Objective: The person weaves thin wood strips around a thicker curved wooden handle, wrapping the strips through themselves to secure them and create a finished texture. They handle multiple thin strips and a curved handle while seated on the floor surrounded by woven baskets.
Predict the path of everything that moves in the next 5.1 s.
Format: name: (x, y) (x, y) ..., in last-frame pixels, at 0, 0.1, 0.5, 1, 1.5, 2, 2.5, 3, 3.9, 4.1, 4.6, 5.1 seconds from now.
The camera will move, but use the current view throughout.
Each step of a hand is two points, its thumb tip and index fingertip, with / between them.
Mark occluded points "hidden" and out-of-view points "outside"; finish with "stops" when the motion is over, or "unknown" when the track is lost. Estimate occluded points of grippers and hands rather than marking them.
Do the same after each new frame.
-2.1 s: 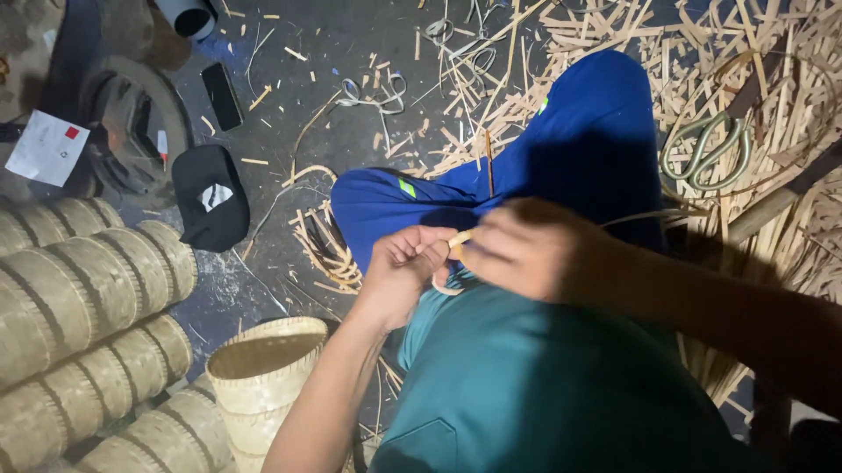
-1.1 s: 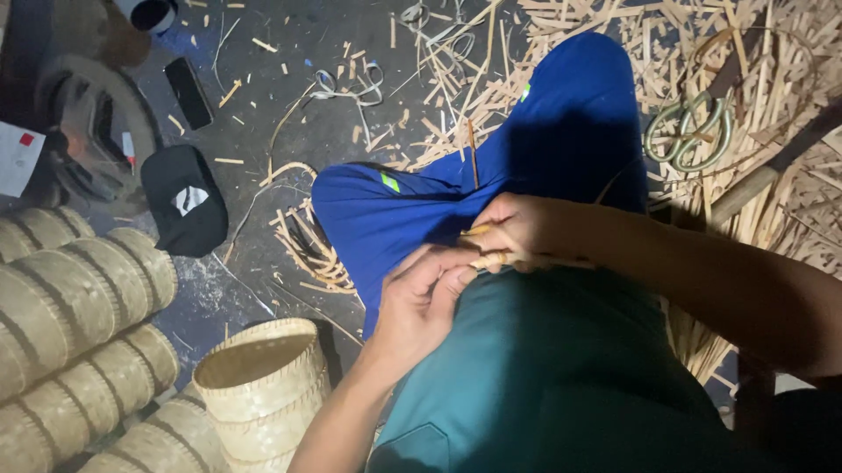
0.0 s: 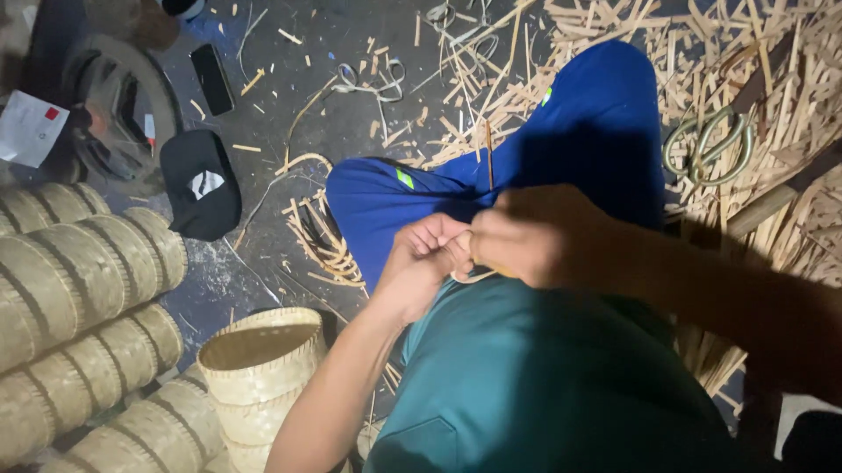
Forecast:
curved U-shaped wooden handle: (466, 269) (478, 245) (492, 253) (493, 247) (464, 231) (469, 225) (474, 222) (476, 219) (484, 221) (483, 221) (487, 219) (491, 246)
long thin yellowish wood strip: (471, 239) (509, 266) (519, 231) (504, 235) (530, 225) (528, 266) (527, 265) (556, 231) (486, 236) (491, 247) (498, 244) (556, 270)
left hand: (469, 240)/(473, 239) (474, 246)/(478, 244) (474, 263)/(468, 253) (463, 248)/(473, 236) (448, 235)/(458, 225) (454, 233)/(463, 226) (461, 227)/(470, 221) (463, 224)/(470, 217) (469, 229)/(478, 223) (470, 227)/(479, 222) (474, 226)/(484, 219) (485, 252)/(493, 243)
right hand: (491, 259)/(483, 247) (487, 246)/(486, 239) (483, 235)/(487, 247) (501, 228)/(506, 237) (586, 223)/(586, 223) (609, 284)/(600, 282) (600, 301)/(587, 282) (621, 253)/(618, 235) (512, 270)/(488, 253) (513, 279)/(496, 267) (516, 288)/(503, 262) (495, 245)/(490, 233)

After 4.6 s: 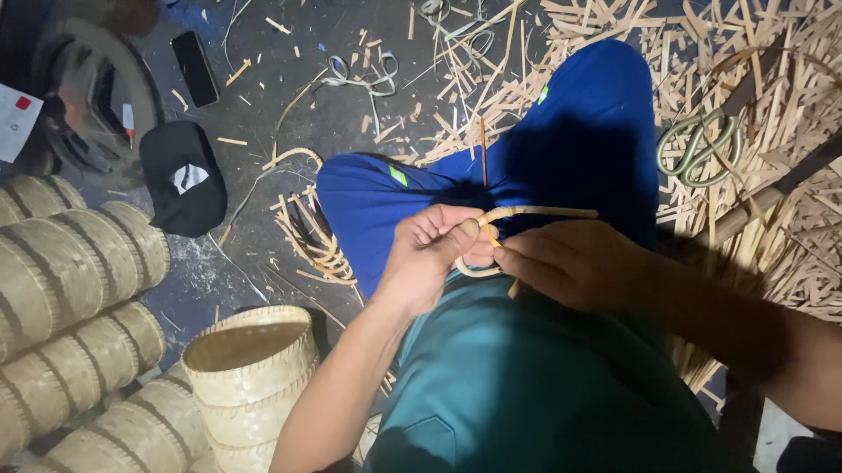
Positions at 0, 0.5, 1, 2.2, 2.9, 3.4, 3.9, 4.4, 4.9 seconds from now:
curved U-shaped wooden handle: (485, 218) (489, 246) (505, 245) (510, 241) (538, 275) (539, 279) (534, 270) (540, 275) (534, 240)
long thin yellowish wood strip: (496, 244) (555, 271) (510, 228) (486, 163) (525, 258) (529, 261) (526, 262) (527, 260) (531, 229)
left hand: (472, 225)/(482, 218) (483, 252)/(491, 242) (491, 253)/(491, 239) (493, 250)/(480, 243) (515, 275)/(501, 266) (523, 287)/(509, 281) (519, 281)/(514, 263) (524, 278)/(517, 266) (525, 253)/(525, 236)
right hand: (514, 289)/(502, 262) (493, 245)/(488, 234) (493, 210)/(516, 223) (567, 154)/(578, 138) (542, 252)/(526, 240) (547, 250)/(539, 235) (552, 257)/(566, 250) (554, 262)/(547, 236) (548, 232)/(563, 203)

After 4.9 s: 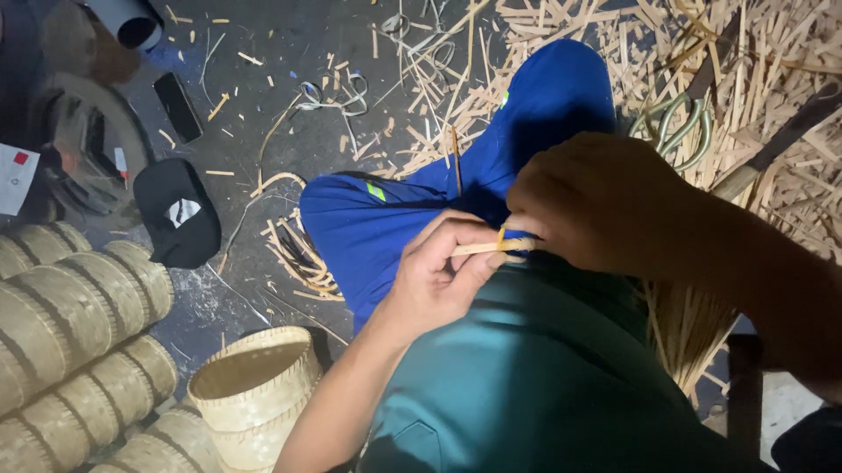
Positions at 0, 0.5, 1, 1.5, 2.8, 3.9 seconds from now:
curved U-shaped wooden handle: (505, 246) (430, 238) (434, 264) (441, 269) stops
long thin yellowish wood strip: (501, 235) (442, 276) (458, 298) (463, 312) (456, 301) (447, 304)
left hand: (500, 258)/(497, 241) (415, 252)/(419, 239) (422, 284)/(429, 260) (424, 284)/(435, 267) (421, 283)/(431, 265) (426, 287)/(435, 268)
right hand: (518, 236)/(527, 208) (469, 307)/(469, 299) (475, 330)/(461, 291) (473, 338)/(463, 303) (476, 315)/(485, 316) (488, 368)/(454, 335)

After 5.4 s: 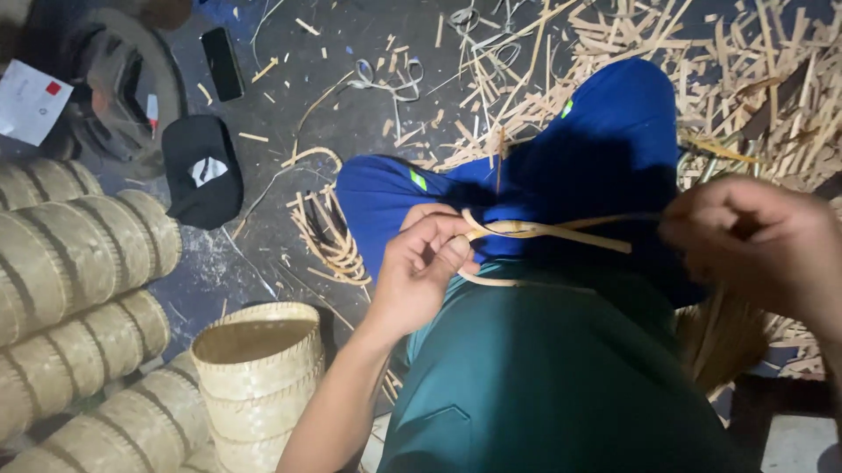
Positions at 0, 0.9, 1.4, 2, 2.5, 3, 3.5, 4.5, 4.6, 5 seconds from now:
curved U-shaped wooden handle: (474, 234) (470, 236) (482, 270) (518, 262) (453, 228) (464, 229) (406, 237) (435, 249) (440, 246) (454, 253)
long thin yellowish wood strip: (579, 223) (503, 284) (490, 275) (523, 245) (523, 241) (580, 170) (505, 290) (485, 297) (444, 269) (452, 270)
left hand: (464, 241)/(474, 230) (461, 247)/(474, 234) (483, 265)/(494, 253) (506, 275)/(508, 252) (443, 234)/(448, 224) (452, 234)/(458, 225) (393, 248)/(400, 242) (418, 253)/(430, 248) (423, 250)/(436, 246) (438, 252)/(450, 249)
right hand: (667, 240)/(671, 222) (606, 294)/(580, 264) (498, 281)/(496, 269) (501, 229)/(533, 256) (600, 261)/(587, 239) (676, 205)/(673, 196) (622, 339)/(599, 306) (508, 309)/(484, 277) (506, 314)/(464, 282) (485, 308)/(475, 292)

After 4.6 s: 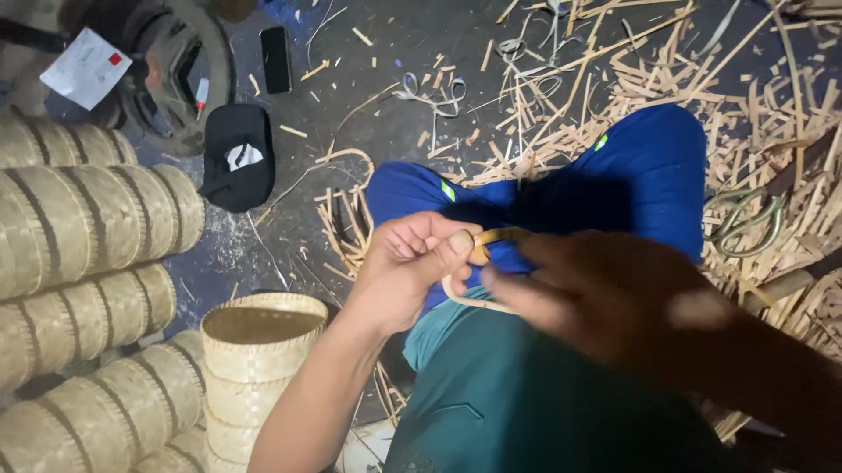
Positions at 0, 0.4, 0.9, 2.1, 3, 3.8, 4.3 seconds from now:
curved U-shaped wooden handle: (480, 239) (497, 244) (513, 262) (476, 222) (481, 222) (487, 228) (501, 242)
long thin yellowish wood strip: (484, 259) (493, 260) (508, 333) (531, 269) (485, 267) (550, 262) (530, 330)
left hand: (463, 240)/(476, 239) (479, 243)/(490, 243) (487, 266)/(487, 263) (464, 227)/(476, 216) (465, 227)/(479, 217) (469, 234)/(482, 221) (485, 246)/(499, 234)
right hand: (541, 309)/(506, 271) (523, 299)/(517, 281) (498, 237)/(507, 242) (642, 284)/(645, 297) (492, 322)/(490, 278) (594, 312)/(611, 298) (567, 387)/(581, 395)

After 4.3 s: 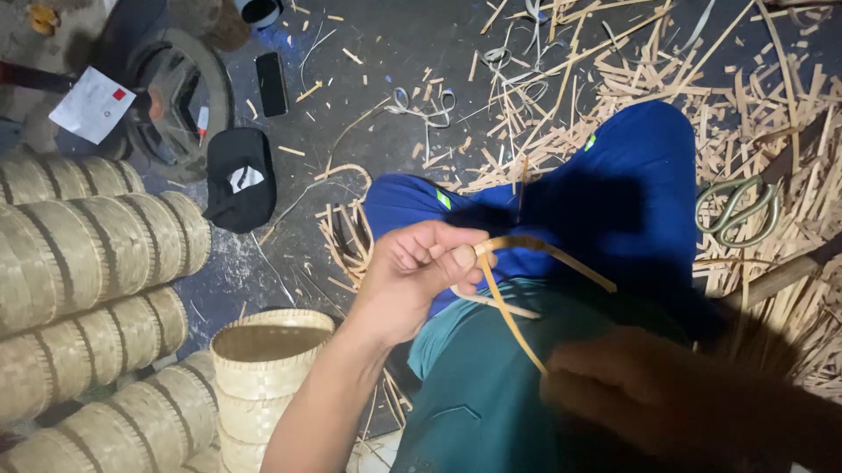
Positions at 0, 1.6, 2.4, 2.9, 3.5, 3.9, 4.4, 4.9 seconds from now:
curved U-shaped wooden handle: (483, 247) (475, 226) (512, 250) (526, 241) (485, 227) (499, 236) (517, 243) (479, 212)
long thin yellowish wood strip: (516, 331) (527, 275) (620, 185) (711, 113) (563, 311) (505, 213) (688, 8) (571, 231)
left hand: (467, 252)/(480, 239) (464, 232)/(475, 226) (493, 259)/(495, 250) (502, 251)/(511, 233) (472, 236)/(485, 224) (488, 248)/(491, 240) (496, 255)/(499, 230) (462, 226)/(472, 215)
right hand: (555, 384)/(570, 392) (708, 170)/(693, 160) (494, 228)/(503, 231) (517, 217)/(538, 261) (598, 231)/(582, 220) (490, 227)/(479, 218) (490, 219)/(536, 245) (657, 178)/(651, 174)

